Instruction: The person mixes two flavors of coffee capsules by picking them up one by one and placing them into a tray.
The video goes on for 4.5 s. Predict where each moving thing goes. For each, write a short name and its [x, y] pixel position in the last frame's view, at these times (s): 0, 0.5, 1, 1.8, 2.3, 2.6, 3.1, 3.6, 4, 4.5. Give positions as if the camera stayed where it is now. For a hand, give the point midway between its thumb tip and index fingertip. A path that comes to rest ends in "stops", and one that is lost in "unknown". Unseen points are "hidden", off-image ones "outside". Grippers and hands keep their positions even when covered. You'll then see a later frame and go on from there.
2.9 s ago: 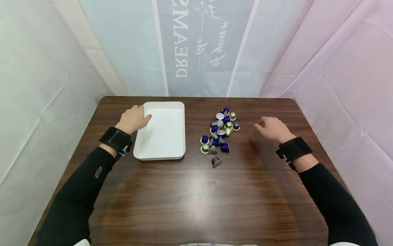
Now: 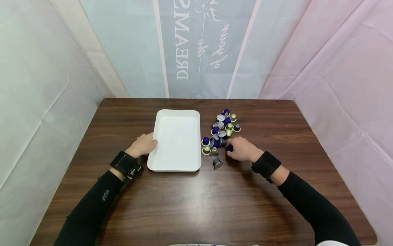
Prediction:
dark blue coffee capsule: [230, 148] [227, 142] [216, 138] [193, 143] [189, 147] [189, 153] stops
right hand: [230, 151] [228, 145] [216, 140] [193, 145] [188, 149] [191, 146] [212, 154] [217, 164] [219, 167] [216, 164]

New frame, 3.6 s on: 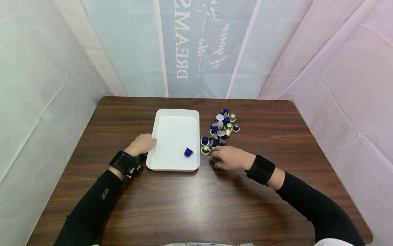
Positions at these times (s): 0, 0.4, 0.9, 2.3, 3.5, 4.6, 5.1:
gray coffee capsule: [217, 161] [217, 162] [215, 159] [196, 136] [194, 139] stops
right hand: [216, 163] [218, 166] [216, 163] [195, 138] [195, 134] [213, 154] [216, 157]

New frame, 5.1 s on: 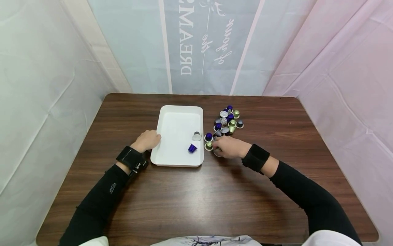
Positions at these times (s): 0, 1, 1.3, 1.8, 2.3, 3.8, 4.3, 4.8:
light green coffee capsule: [217, 151] [214, 142] [208, 137] [195, 136] [191, 138] stops
right hand: [218, 153] [214, 145] [208, 138] [195, 137] [192, 138] [209, 150] [209, 151] [209, 145]

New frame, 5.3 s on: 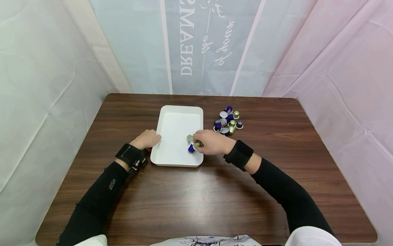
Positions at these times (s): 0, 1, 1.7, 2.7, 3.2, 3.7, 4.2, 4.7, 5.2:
light green coffee capsule: [198, 145] [176, 160] stops
dark gray coffee capsule: hidden [225, 138] [225, 138] [225, 138] [226, 139] [225, 141] [226, 141] [220, 135] [207, 137]
right hand: [198, 147] [188, 150] [213, 135] [227, 142] [227, 142] [226, 144] [227, 145] [219, 138] [205, 140]

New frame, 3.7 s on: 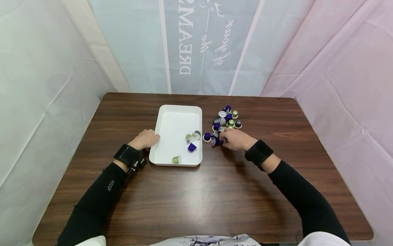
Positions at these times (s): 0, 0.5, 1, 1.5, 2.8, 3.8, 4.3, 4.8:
dark gray coffee capsule: [224, 140] [225, 140] [219, 134] [206, 136] [181, 155] stops
right hand: [225, 144] [226, 144] [218, 137] [204, 139] [187, 148] [217, 139] [218, 145] [217, 147]

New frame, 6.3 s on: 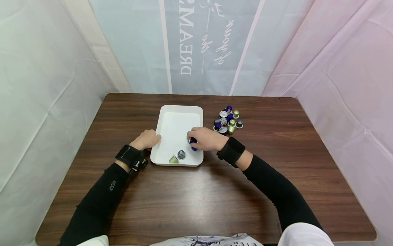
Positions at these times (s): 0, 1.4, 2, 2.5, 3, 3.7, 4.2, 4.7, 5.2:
dark blue coffee capsule: [192, 141] [179, 144] stops
dark blue coffee capsule: [208, 136] [208, 136] [208, 137] [209, 141] [209, 143] [209, 135] [200, 137] [193, 143] [191, 146]
right hand: [191, 143] [212, 132] [211, 137] [211, 142] [210, 145] [209, 138] [199, 138] [192, 147] [190, 149]

